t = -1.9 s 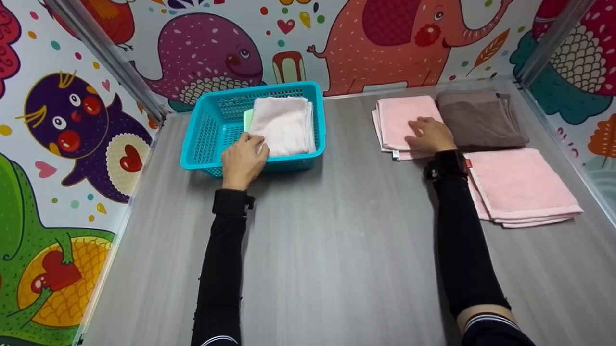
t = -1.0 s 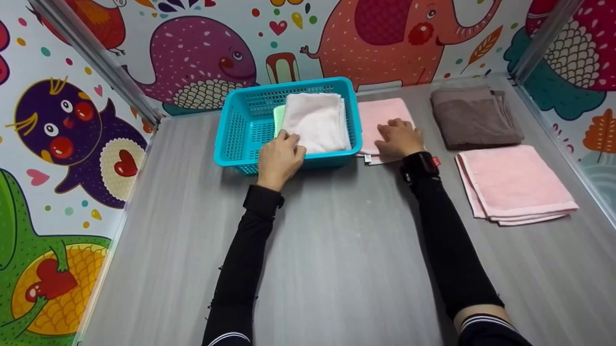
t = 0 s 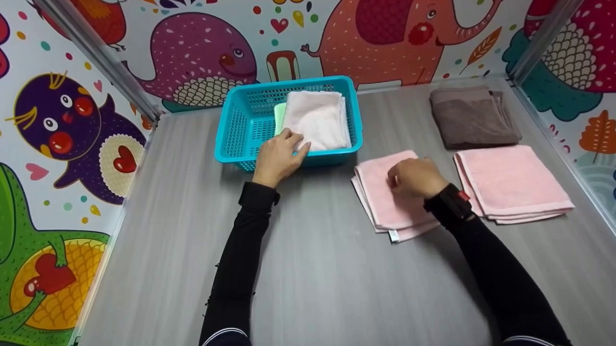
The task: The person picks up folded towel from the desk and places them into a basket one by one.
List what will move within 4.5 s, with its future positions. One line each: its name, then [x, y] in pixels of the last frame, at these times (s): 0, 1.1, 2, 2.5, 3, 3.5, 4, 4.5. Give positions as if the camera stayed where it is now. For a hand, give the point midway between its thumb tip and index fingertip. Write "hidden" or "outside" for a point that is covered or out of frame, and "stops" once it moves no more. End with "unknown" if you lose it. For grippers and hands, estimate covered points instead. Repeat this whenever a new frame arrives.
folded pink towel with tag: hidden [401, 199] [376, 207] [376, 206] [377, 206] [378, 190] [365, 170] [338, 137]
left hand: [307, 145] [334, 179] [348, 203] [354, 199] [351, 188] [349, 177] [334, 159] [311, 139]

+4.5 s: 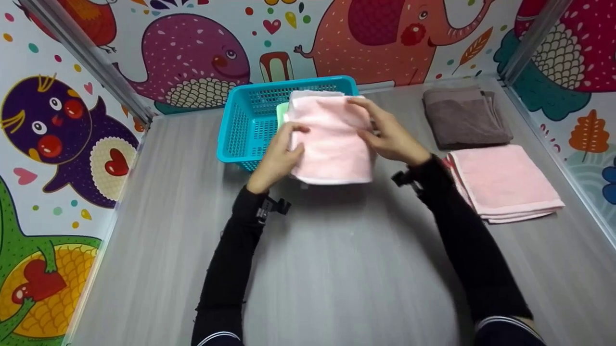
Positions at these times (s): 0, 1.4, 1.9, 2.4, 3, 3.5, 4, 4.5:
folded pink towel with tag: [331, 138] [262, 126] stops
left hand: [304, 141] [251, 132] [259, 139] [262, 148] [270, 138] [270, 146] stops

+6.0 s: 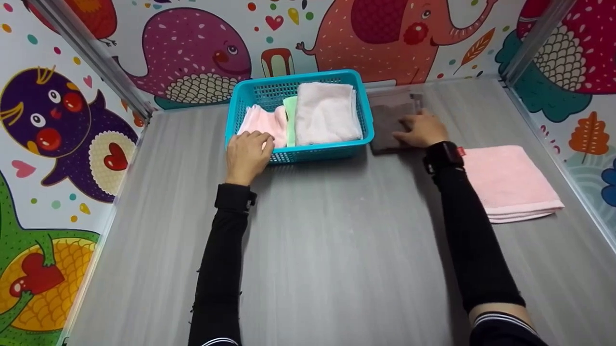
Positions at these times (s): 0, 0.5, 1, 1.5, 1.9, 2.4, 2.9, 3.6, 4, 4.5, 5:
folded gray-brown towel: [397, 122] [395, 139] [400, 181] [403, 190] [400, 192] [364, 203] [363, 204] [370, 186] [328, 136] [283, 102] [269, 115]
left hand: [270, 143] [271, 143] [270, 144] [272, 142] [273, 140] [332, 207] [336, 207] [335, 189] [294, 138] [259, 117] [250, 127]
right hand: [398, 131] [393, 148] [402, 190] [415, 183] [412, 180] [377, 188] [373, 190] [380, 170] [351, 130] [307, 91] [284, 116]

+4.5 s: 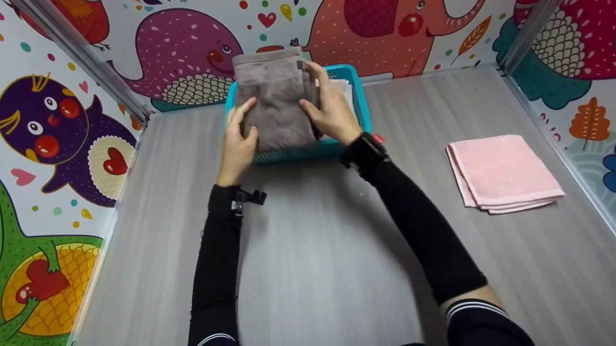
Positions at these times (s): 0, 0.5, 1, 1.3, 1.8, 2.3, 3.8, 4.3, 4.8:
folded gray-brown towel: [277, 100] [264, 113] stops
folded pink towel: [503, 173] [503, 173] [503, 173] [503, 173] [503, 173] [503, 173] [498, 173] [469, 169] [413, 171]
left hand: [254, 116] [247, 127] [252, 136] [250, 142] stops
right hand: [301, 88] [280, 114] [280, 127] [284, 128] [283, 131] [286, 123] [511, 143] [476, 150] [424, 153]

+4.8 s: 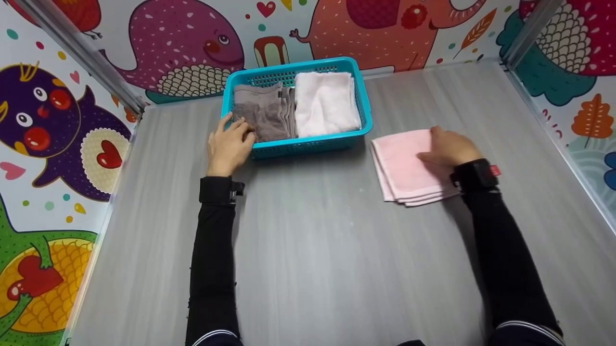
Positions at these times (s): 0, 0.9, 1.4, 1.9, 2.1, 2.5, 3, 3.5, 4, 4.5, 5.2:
folded pink towel: [415, 167] [394, 173] [384, 176] [364, 182] [359, 181] [354, 183] [356, 184] [362, 175] [359, 169] [333, 143] [284, 113]
left hand: [252, 136] [252, 135] [252, 135] [261, 132] [302, 168] [323, 186] [325, 184] [321, 175] [317, 170] [297, 148] [255, 119]
right hand: [425, 149] [414, 158] [404, 168] [383, 171] [377, 168] [369, 170] [371, 171] [375, 161] [373, 156] [350, 129] [308, 98]

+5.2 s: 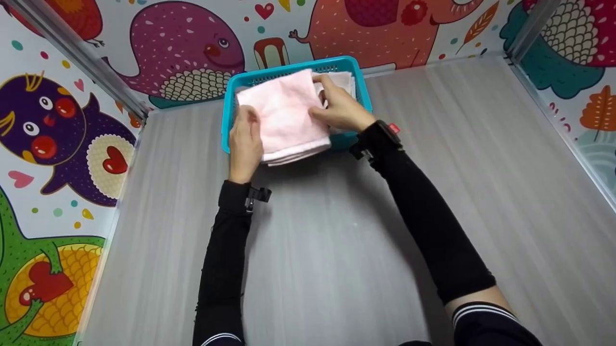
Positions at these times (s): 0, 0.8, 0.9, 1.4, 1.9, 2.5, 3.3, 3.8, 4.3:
folded pink towel: [284, 115] [268, 112] stops
right hand: [308, 99] [290, 112] [288, 113] [286, 113] [289, 119] stops

